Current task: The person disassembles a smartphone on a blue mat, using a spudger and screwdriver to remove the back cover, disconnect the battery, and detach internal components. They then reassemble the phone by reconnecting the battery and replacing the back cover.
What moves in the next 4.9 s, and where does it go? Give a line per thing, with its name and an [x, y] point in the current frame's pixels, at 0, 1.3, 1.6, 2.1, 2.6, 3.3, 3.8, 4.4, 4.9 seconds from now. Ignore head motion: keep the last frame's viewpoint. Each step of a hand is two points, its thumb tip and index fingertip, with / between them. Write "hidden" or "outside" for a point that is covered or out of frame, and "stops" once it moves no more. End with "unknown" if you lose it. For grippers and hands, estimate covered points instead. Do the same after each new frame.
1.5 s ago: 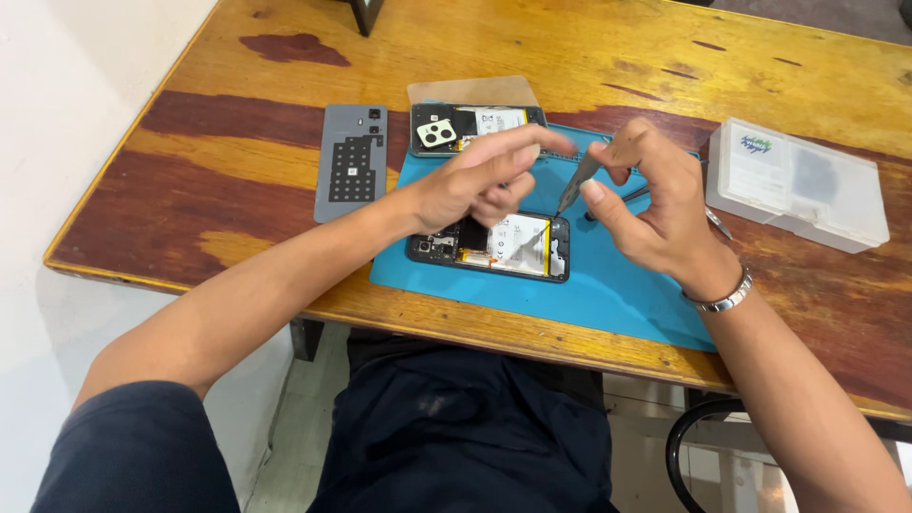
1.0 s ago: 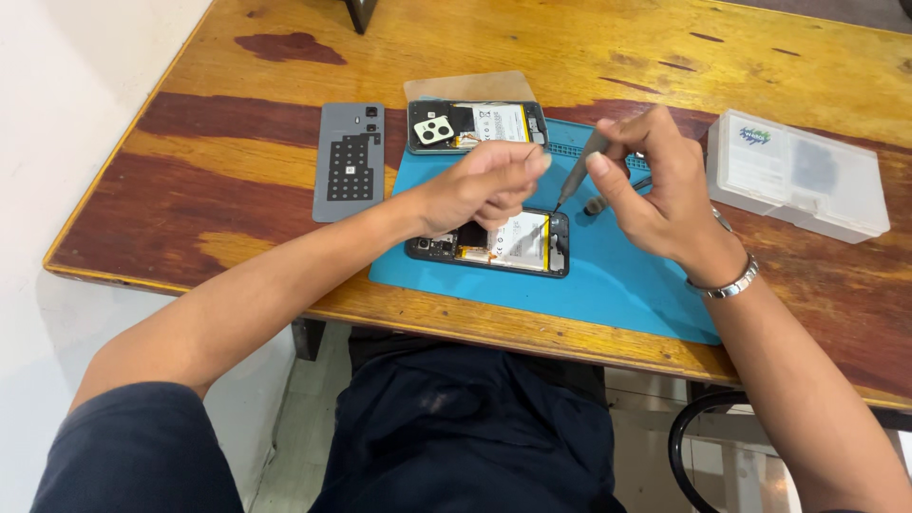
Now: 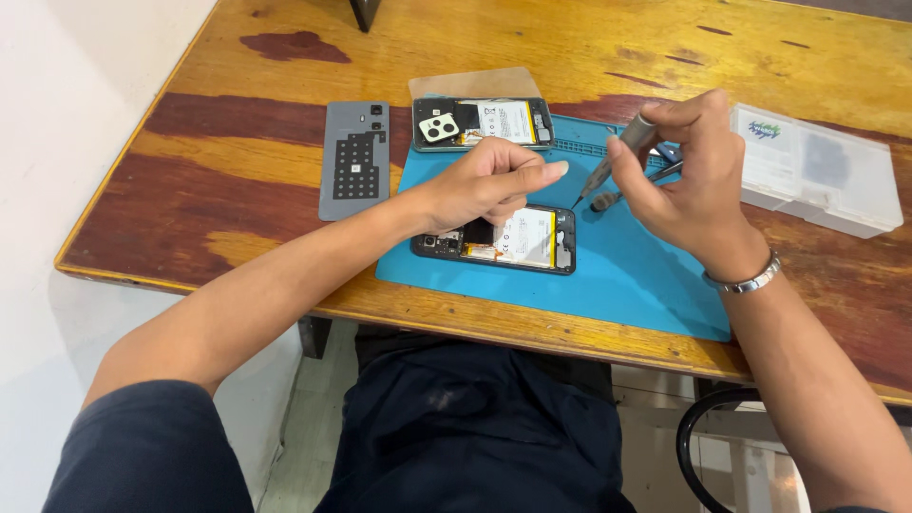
grey precision screwdriver: [614, 161] [593, 183] [598, 182] [585, 186] [595, 181] [581, 183] [587, 176] [595, 149] [585, 183]
left hand: [556, 172]/[495, 186] [574, 113]/[599, 173] [555, 122]/[550, 168] [558, 138]/[587, 169] [566, 131]/[569, 167] [566, 133]/[573, 167] [569, 125]/[548, 175] [566, 118]/[557, 167] [512, 282]/[547, 202]
right hand: [611, 139]/[655, 121] [587, 171]/[626, 163] [605, 156]/[644, 166] [589, 166]/[619, 166] [594, 170]/[620, 164] [582, 169]/[615, 167] [588, 179]/[618, 142] [597, 154]/[629, 114] [586, 174]/[616, 146]

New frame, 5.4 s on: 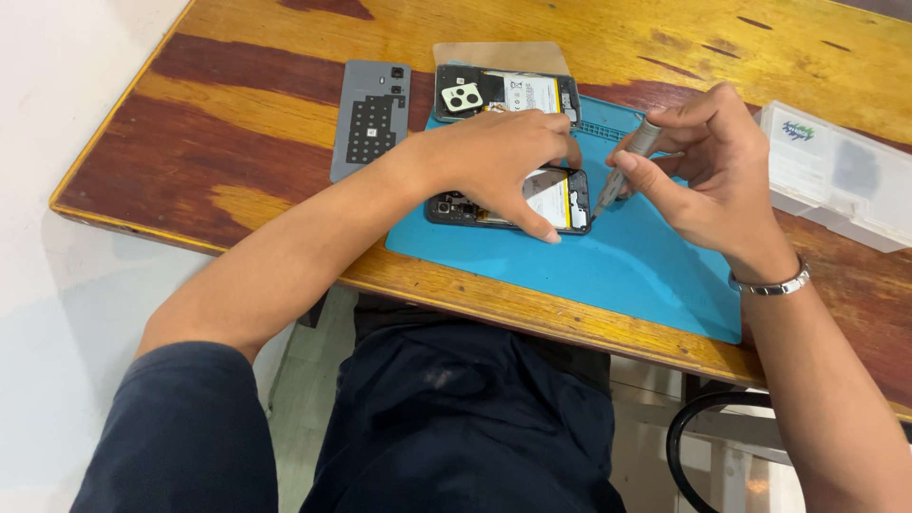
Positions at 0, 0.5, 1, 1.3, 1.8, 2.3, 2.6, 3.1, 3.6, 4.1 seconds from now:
grey precision screwdriver: [624, 168] [624, 173] [627, 179] [624, 179] [619, 179] [619, 175] [624, 170] [635, 154] [587, 183] [592, 184]
opened black smartphone with exposed battery: [507, 201] [507, 201] [501, 199] [501, 199] [501, 199] [501, 199] [501, 199] [531, 198] [568, 213] [568, 213]
left hand: [545, 242]/[564, 168] [553, 240]/[571, 161] [614, 141]/[585, 180] [611, 150]/[575, 185] [608, 122]/[583, 169] [605, 106]/[590, 162] [547, 189]/[523, 146] [516, 232]/[524, 155] [557, 145]/[564, 146] [584, 141]/[580, 175]
right hand: [627, 159]/[666, 133] [621, 165]/[665, 139] [664, 161]/[676, 158] [665, 158]/[681, 158] [641, 180]/[665, 163] [632, 169]/[667, 155] [634, 154]/[669, 134] [663, 130]/[694, 118] [608, 161]/[647, 143] [609, 161]/[643, 150]

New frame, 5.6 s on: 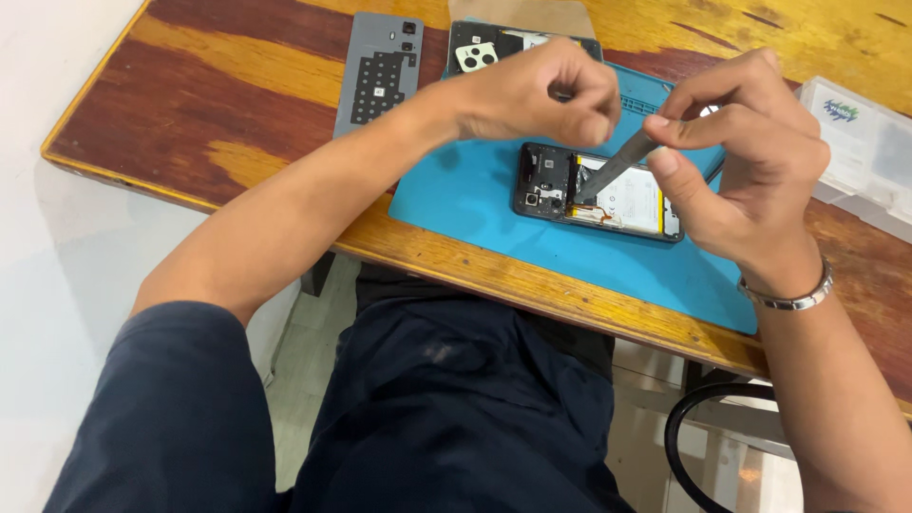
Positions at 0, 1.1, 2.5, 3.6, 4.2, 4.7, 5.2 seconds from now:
grey precision screwdriver: [621, 160] [609, 147] [572, 154] [573, 151] [574, 161] [577, 160] [596, 164]
left hand: [599, 158]/[565, 128] outside/[560, 103] outside/[573, 144] [602, 16]/[605, 134] [587, 7]/[537, 116] [644, 57]/[605, 121] [630, 28]/[594, 99]
right hand: [645, 150]/[664, 138] [609, 150]/[654, 105] [603, 164]/[609, 131] [594, 166]/[608, 129] [596, 165]/[609, 140] [567, 178]/[616, 134] [590, 160]/[642, 122]

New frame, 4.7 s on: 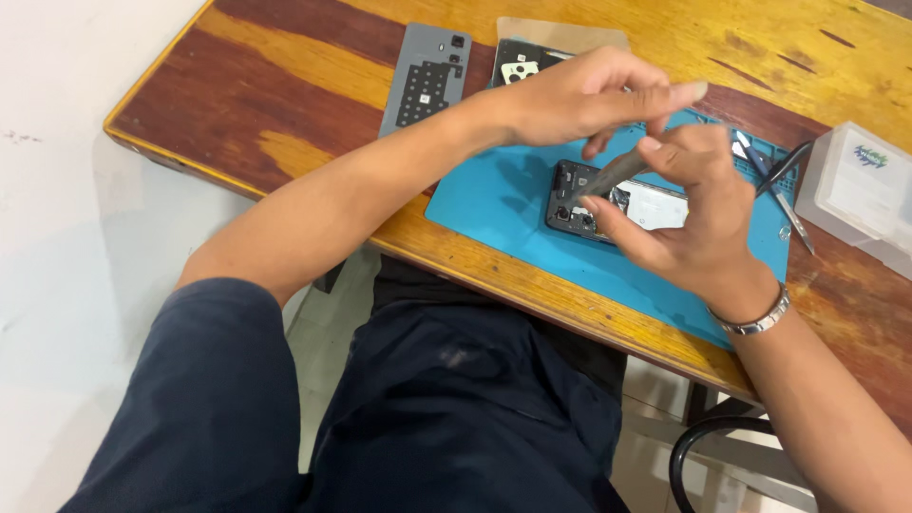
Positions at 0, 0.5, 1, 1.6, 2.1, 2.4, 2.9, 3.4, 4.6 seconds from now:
grey precision screwdriver: [611, 175] [628, 181] [622, 186] [621, 183] [626, 198] [614, 186] stops
left hand: [684, 84]/[639, 142] [670, 57]/[628, 121] [668, 61]/[627, 126] [679, 64]/[614, 152] [665, 99]/[596, 177] [666, 92]/[631, 172] [657, 89]/[606, 170] [657, 66]/[590, 153] [624, 60]/[593, 177]
right hand: [599, 192]/[651, 153] [621, 177]/[676, 144] [620, 179]/[677, 146] [613, 175]/[669, 143] [643, 201]/[676, 181] [630, 198]/[661, 168] [625, 197]/[658, 166] [633, 194]/[663, 171] [610, 183]/[659, 163]

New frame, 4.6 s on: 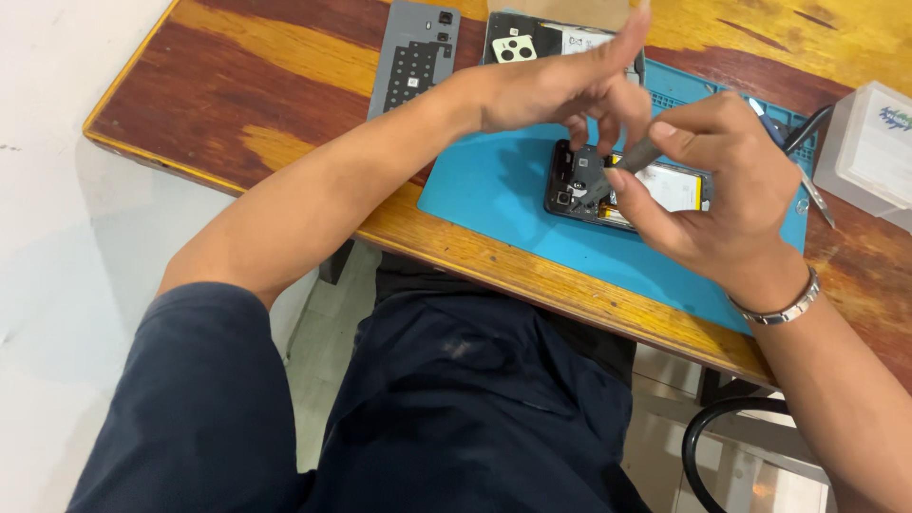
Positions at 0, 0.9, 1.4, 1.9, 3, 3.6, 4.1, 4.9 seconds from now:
grey precision screwdriver: [623, 170] [522, 238] [599, 174] [678, 120] [668, 129] [674, 136] stops
left hand: [629, 26]/[599, 157] [642, 29]/[611, 126] [643, 18]/[615, 119] [672, 31]/[631, 127] [673, 38]/[630, 140] [660, 37]/[651, 149] [689, 66]/[618, 140] [678, 45]/[632, 129]
right hand: [617, 164]/[671, 141] [546, 290]/[503, 257] [599, 193]/[615, 180] [675, 130]/[721, 60] [663, 129]/[715, 83] [651, 155]/[720, 119] [656, 143]/[716, 122] [666, 142]/[717, 120]

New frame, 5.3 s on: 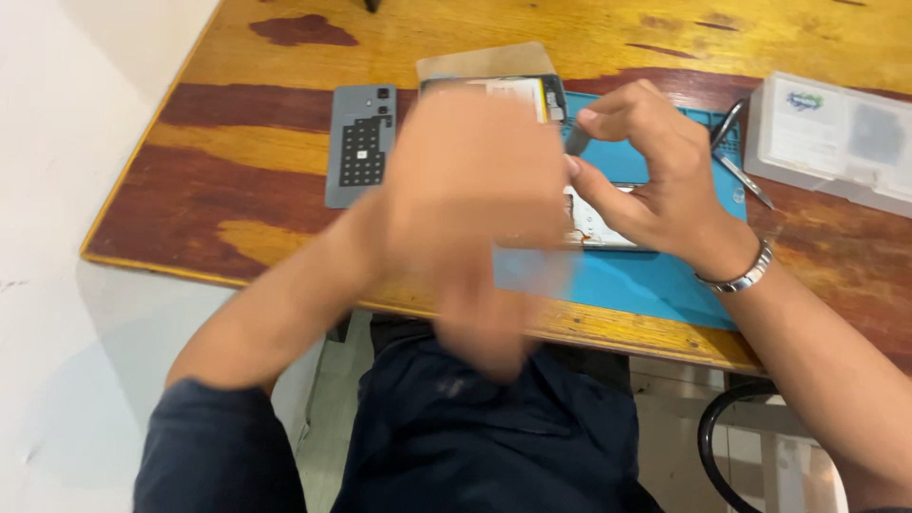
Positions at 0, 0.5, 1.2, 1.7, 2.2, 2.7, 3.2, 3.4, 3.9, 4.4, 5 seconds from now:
grey precision screwdriver: [574, 144] [564, 162] [573, 146] [578, 142] [574, 143] [565, 146] [564, 143] [561, 146] [568, 143] [555, 151] [549, 144]
left hand: [538, 167]/[488, 162] [598, 249]/[556, 228] [513, 98]/[524, 116] [519, 113]/[536, 134] [524, 121]/[544, 135] [575, 153]/[580, 140] [585, 184]/[563, 150] [570, 198]/[565, 143] [568, 177]/[523, 154] [550, 155]/[547, 157] [520, 85]/[531, 143]
right hand: [567, 161]/[593, 131] [559, 167]/[586, 126] [573, 152]/[608, 114] [574, 147]/[607, 103] [570, 146]/[604, 102] [590, 107]/[598, 119] [604, 123]/[587, 120] [600, 122]/[588, 121] [602, 119]/[603, 131] [569, 148]/[582, 136] [549, 147]/[572, 101]

